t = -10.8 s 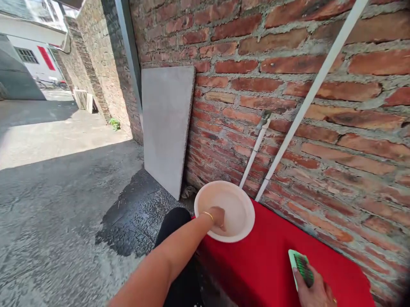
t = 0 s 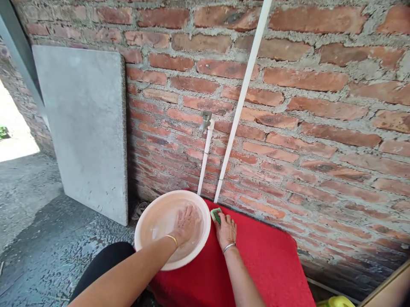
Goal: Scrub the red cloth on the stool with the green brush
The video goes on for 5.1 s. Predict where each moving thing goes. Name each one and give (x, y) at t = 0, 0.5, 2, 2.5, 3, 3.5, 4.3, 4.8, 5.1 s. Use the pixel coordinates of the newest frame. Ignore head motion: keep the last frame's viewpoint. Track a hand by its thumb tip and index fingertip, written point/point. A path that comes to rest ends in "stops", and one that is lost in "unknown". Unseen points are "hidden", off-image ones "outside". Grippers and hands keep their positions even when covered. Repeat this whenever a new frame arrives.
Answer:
green scrub brush: (217, 217) (301, 255) (218, 228) (310, 270) (214, 231) (327, 286) (322, 289) (208, 255) (280, 278)
right hand: (218, 220)/(219, 215) (297, 246)/(300, 247) (221, 235)/(218, 225) (304, 264)/(310, 262) (217, 239)/(214, 230) (319, 278)/(322, 274) (312, 282)/(319, 279) (208, 263)/(207, 253) (276, 279)/(281, 273)

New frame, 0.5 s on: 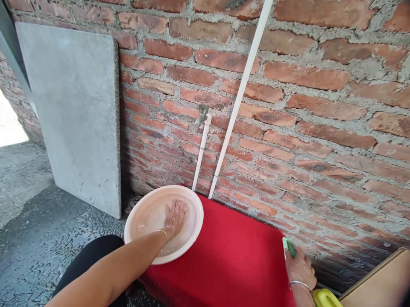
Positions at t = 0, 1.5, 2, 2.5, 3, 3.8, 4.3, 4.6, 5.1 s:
green scrub brush: (289, 250) (210, 223) (296, 264) (206, 226) (310, 279) (306, 282) (198, 249) (267, 271) (202, 248)
right hand: (285, 242)/(289, 243) (212, 230)/(210, 220) (291, 258)/(296, 257) (209, 233)/(206, 225) (304, 272)/(306, 268) (297, 275)/(304, 273) (199, 256)/(198, 246) (263, 272)/(269, 267) (202, 251)/(204, 243)

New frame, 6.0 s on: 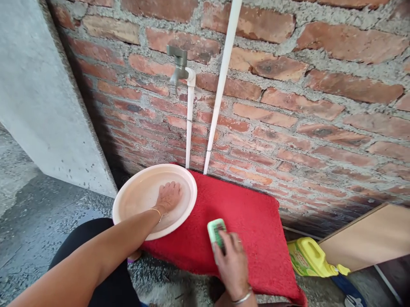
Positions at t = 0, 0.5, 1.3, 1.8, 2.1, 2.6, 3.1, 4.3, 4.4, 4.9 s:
green scrub brush: (218, 235) (295, 261) (271, 243) (195, 236) (243, 229) (225, 226) (252, 225) (280, 236) (272, 231) (200, 227)
right hand: (220, 243)/(221, 233) (286, 251)/(294, 249) (267, 240)/(273, 236) (201, 245)/(197, 235) (242, 234)/(244, 228) (226, 236)/(227, 228) (252, 230)/(253, 225) (275, 232)/(282, 232) (268, 230)/(274, 229) (204, 233)/(200, 230)

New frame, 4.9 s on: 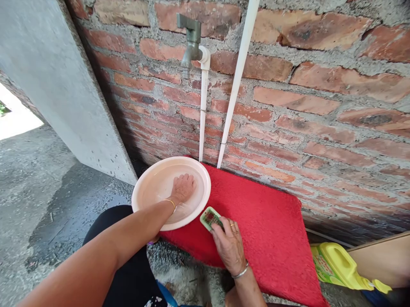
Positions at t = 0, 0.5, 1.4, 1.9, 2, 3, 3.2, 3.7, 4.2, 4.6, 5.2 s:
green scrub brush: (213, 222) (295, 232) (286, 230) (217, 215) (212, 219) (256, 217) (215, 219) (290, 227) (208, 219) (279, 214) (214, 233)
right hand: (217, 229)/(213, 225) (290, 229)/(296, 230) (282, 227)/(287, 227) (220, 224)/(218, 218) (214, 227)/(211, 220) (252, 223)/(262, 220) (216, 226)/(222, 219) (284, 224)/(296, 230) (209, 221)/(214, 216) (275, 214)/(286, 219) (216, 241)/(220, 232)

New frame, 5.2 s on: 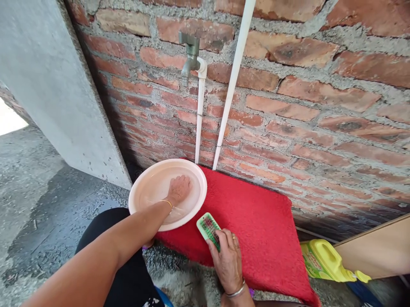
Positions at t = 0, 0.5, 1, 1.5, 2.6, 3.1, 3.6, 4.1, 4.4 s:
green scrub brush: (210, 232) (285, 244) (239, 241) (231, 233) (224, 226) (250, 233) (237, 229) (257, 222) (247, 223)
right hand: (212, 240)/(216, 231) (278, 247)/(289, 246) (238, 253)/(243, 243) (231, 244)/(236, 235) (223, 230)/(227, 224) (247, 237)/(258, 230) (233, 239)/(242, 228) (251, 226)/(263, 224) (243, 232)/(254, 223)

